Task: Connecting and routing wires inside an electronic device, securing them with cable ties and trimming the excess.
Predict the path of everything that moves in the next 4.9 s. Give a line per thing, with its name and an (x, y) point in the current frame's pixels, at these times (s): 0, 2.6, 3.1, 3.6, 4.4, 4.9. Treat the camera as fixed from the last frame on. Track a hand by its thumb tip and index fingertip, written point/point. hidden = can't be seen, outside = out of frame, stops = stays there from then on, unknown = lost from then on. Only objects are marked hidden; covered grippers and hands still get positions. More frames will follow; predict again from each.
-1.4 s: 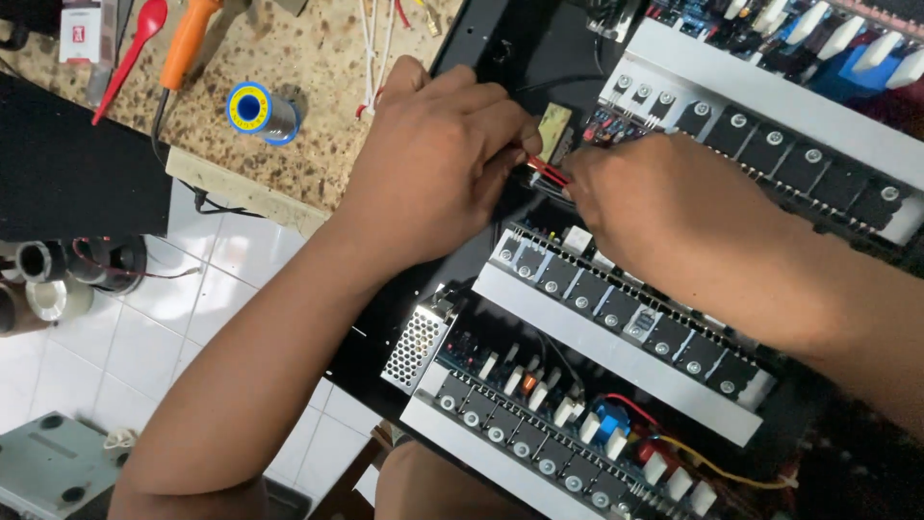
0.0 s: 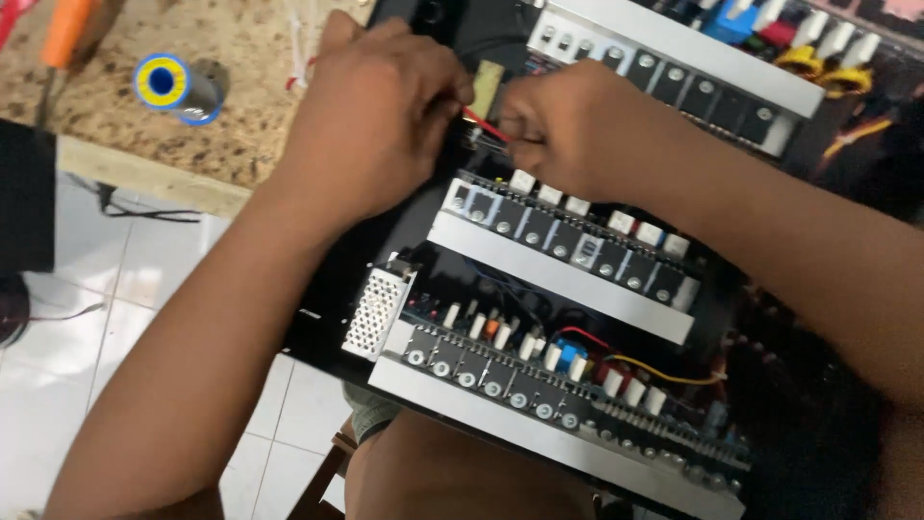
red wire pair: (487, 126) (502, 108) (506, 108) (496, 121) (481, 123) (488, 123)
left hand: (442, 108)/(463, 104) (469, 85)/(475, 89) (463, 87)/(476, 90) (450, 99)/(464, 95) (427, 103)/(447, 104) (430, 103)/(456, 83)

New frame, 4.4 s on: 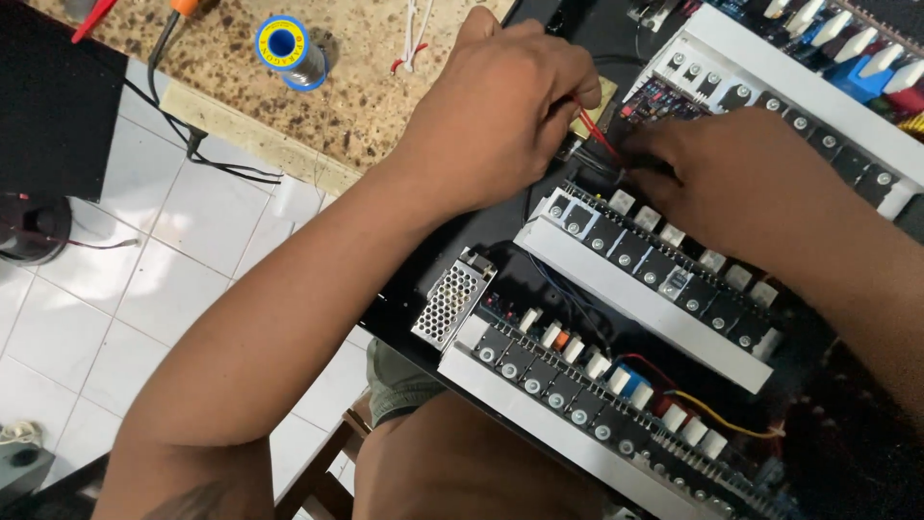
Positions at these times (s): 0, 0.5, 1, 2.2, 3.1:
left hand: (558, 106)/(579, 110) (562, 106)/(595, 92) (578, 121)/(582, 123) (566, 119)/(585, 107) (581, 111)/(608, 103)
right hand: (633, 178)/(626, 146) (644, 162)/(644, 165) (652, 160)/(640, 160) (650, 154)/(630, 155) (680, 183)/(658, 193)

